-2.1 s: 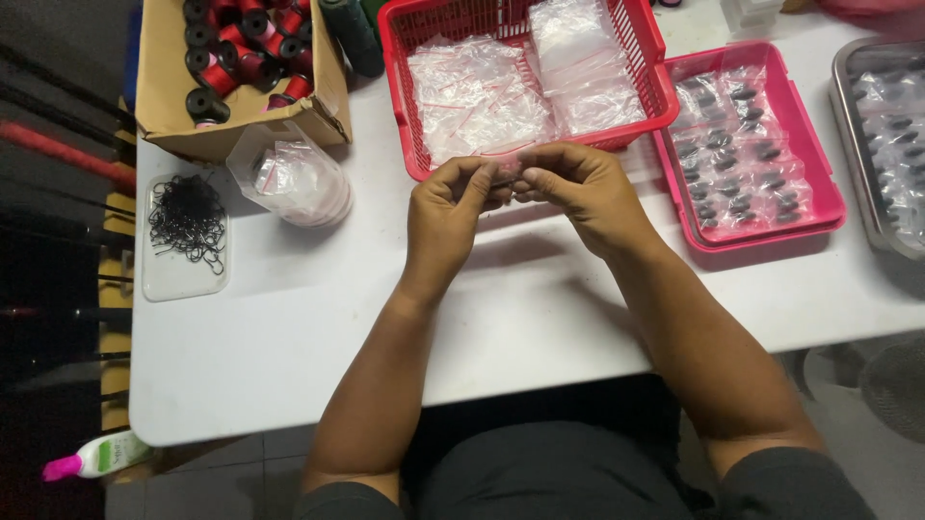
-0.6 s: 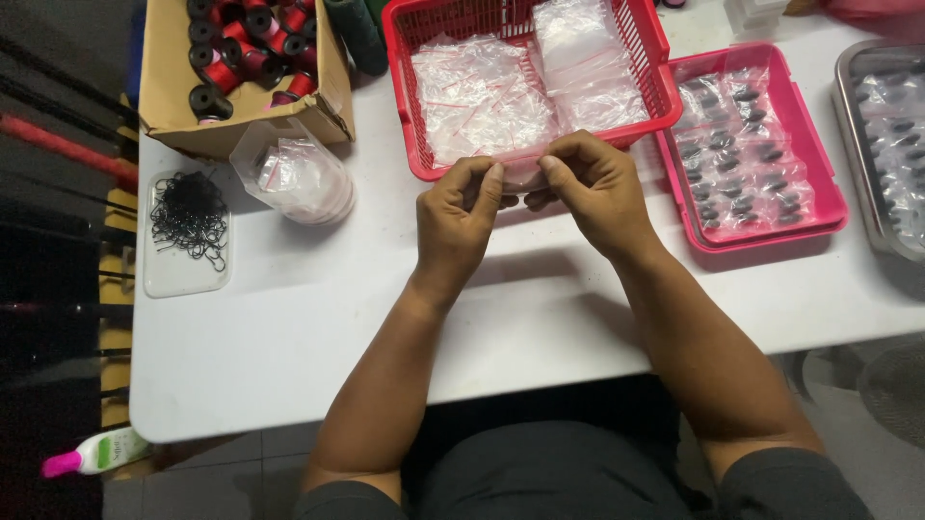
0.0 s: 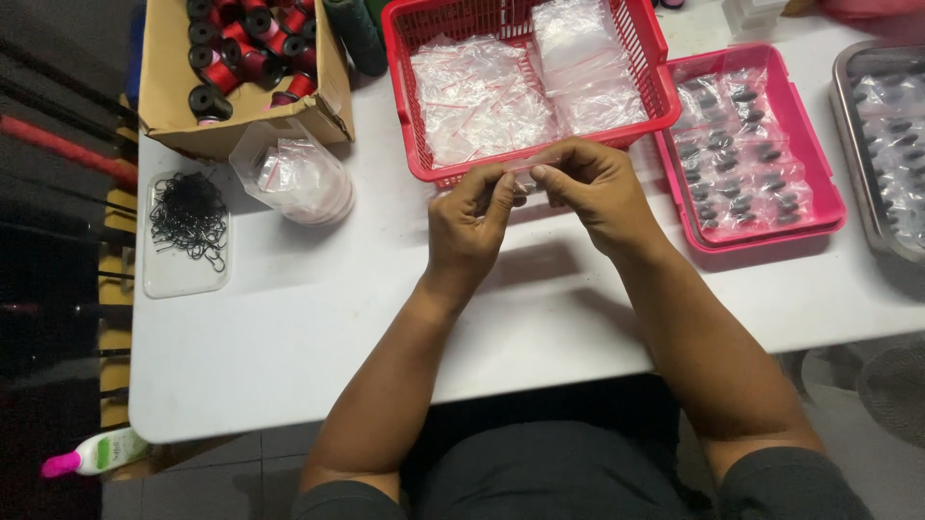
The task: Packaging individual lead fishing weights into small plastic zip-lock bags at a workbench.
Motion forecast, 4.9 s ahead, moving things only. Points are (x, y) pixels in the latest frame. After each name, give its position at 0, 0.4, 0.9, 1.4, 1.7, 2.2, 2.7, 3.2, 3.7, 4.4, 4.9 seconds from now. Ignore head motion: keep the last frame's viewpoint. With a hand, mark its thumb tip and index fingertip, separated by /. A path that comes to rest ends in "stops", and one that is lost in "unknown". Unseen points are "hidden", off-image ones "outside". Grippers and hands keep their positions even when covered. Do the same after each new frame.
small zip-lock bag with lead weight: (522, 178) (524, 179) (526, 184) (518, 190) stops
left hand: (507, 175)/(517, 178) (512, 178)/(521, 180) (522, 187)/(518, 176) (514, 184)/(516, 182) (513, 183)/(514, 183) (517, 187)/(517, 187) (510, 182)/(514, 185) stops

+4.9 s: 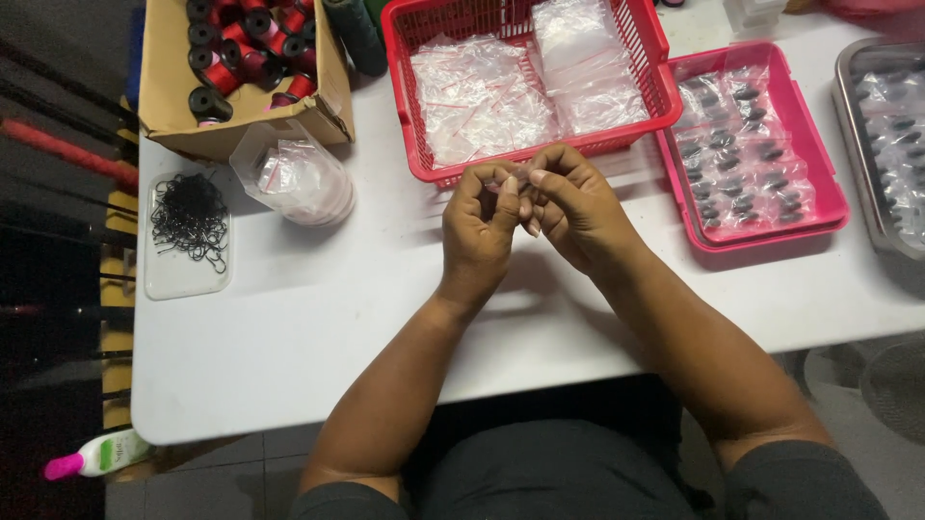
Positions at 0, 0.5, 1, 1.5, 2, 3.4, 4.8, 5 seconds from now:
small zip-lock bag with lead weight: (517, 189) (519, 187) (523, 172) (524, 173) (531, 176) (532, 180) (539, 171) (545, 173)
left hand: (514, 179)/(521, 181) (517, 182)/(519, 185) (528, 188)/(521, 158) (503, 170)/(517, 159) (522, 179)/(525, 173) (517, 173)/(524, 171) (539, 191)/(537, 193) (543, 198)/(535, 192)
right hand: (533, 173)/(533, 170) (529, 178)/(529, 170) (529, 173)/(529, 164) (527, 175)/(540, 150) (528, 175)/(535, 165) (548, 165)/(539, 163) (560, 161)/(554, 152) (565, 161)/(560, 154)

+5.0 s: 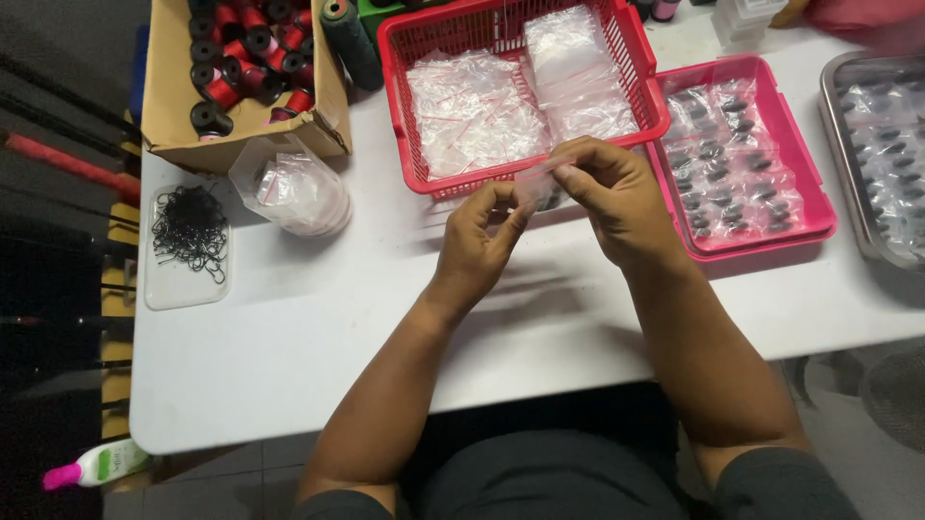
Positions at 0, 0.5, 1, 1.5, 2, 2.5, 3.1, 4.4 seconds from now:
small zip-lock bag with lead weight: (536, 185) (532, 195) (534, 203) (536, 204) (516, 199) (512, 198) (515, 192) (742, 81)
left hand: (535, 209)/(527, 203) (524, 198)/(526, 191) (535, 207)/(537, 206) (537, 210)/(536, 201) (509, 189)/(510, 190) (506, 189)/(506, 193) (501, 189)/(504, 174) (586, 265)/(583, 232)
right hand: (555, 173)/(550, 166) (539, 191)/(535, 182) (544, 209)/(539, 198) (542, 207)/(535, 197) (515, 186)/(513, 180) (513, 183)/(506, 182) (525, 181)/(516, 178) (755, 81)/(751, 81)

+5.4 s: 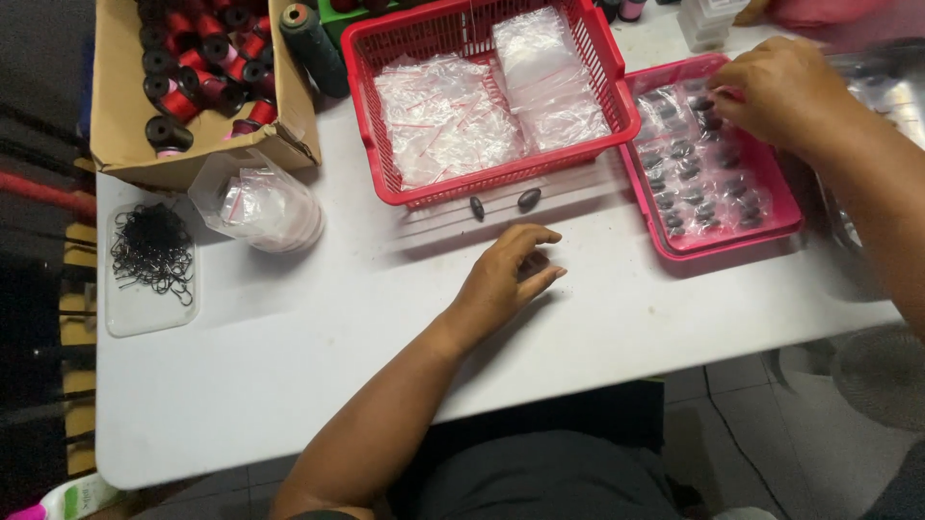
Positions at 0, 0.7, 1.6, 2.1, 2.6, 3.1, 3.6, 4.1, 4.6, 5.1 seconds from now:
small empty zip-lock bag: hidden hidden hidden hidden hidden hidden (454, 70) (433, 71) (432, 70) (448, 185)
left hand: (560, 272)/(559, 242) (564, 274)/(560, 242) (567, 275)/(561, 250) (531, 285)/(531, 272) (311, 175)/(301, 176) (425, 89)/(446, 85) (423, 95)/(449, 79) (427, 81)/(428, 39) (433, 49)/(412, 18) (442, 167)/(439, 142)
right hand: (718, 99)/(716, 87) (668, 133)/(673, 81) (654, 147)/(648, 95) (676, 122)/(675, 65) (621, 150)/(607, 120) (490, 260)/(487, 261) (491, 263)/(490, 261) (491, 266)/(490, 260) (509, 247)/(499, 240) (466, 209)/(460, 187)

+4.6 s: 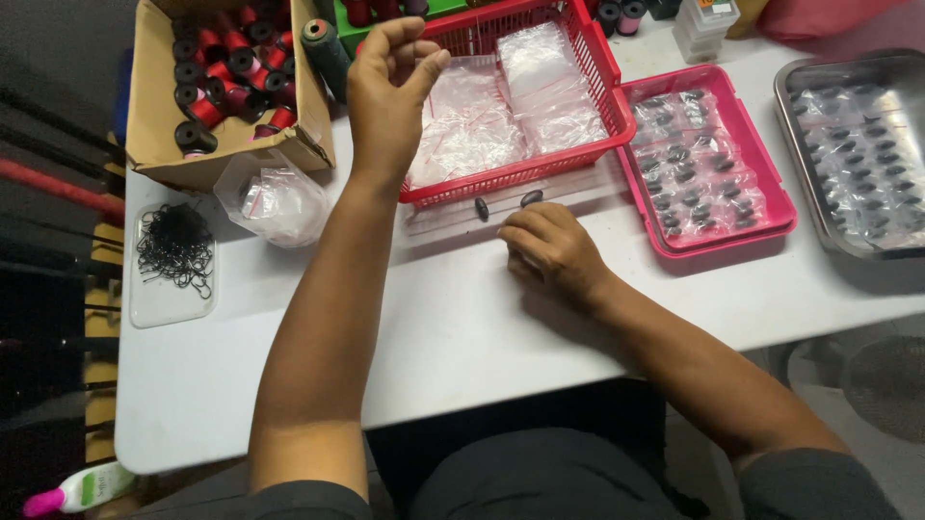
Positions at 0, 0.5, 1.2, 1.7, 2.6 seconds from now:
small empty zip-lock bag: (444, 77) (457, 181) (504, 176) (499, 180) (537, 187)
left hand: (445, 57)/(426, 30) (452, 164)/(449, 141) (495, 189)/(483, 192) (486, 186)/(476, 191) (523, 216)/(512, 209)
right hand: (513, 242)/(504, 235) (473, 204)/(468, 182) (530, 167)/(533, 163) (530, 166)/(527, 158) (573, 136)/(555, 195)

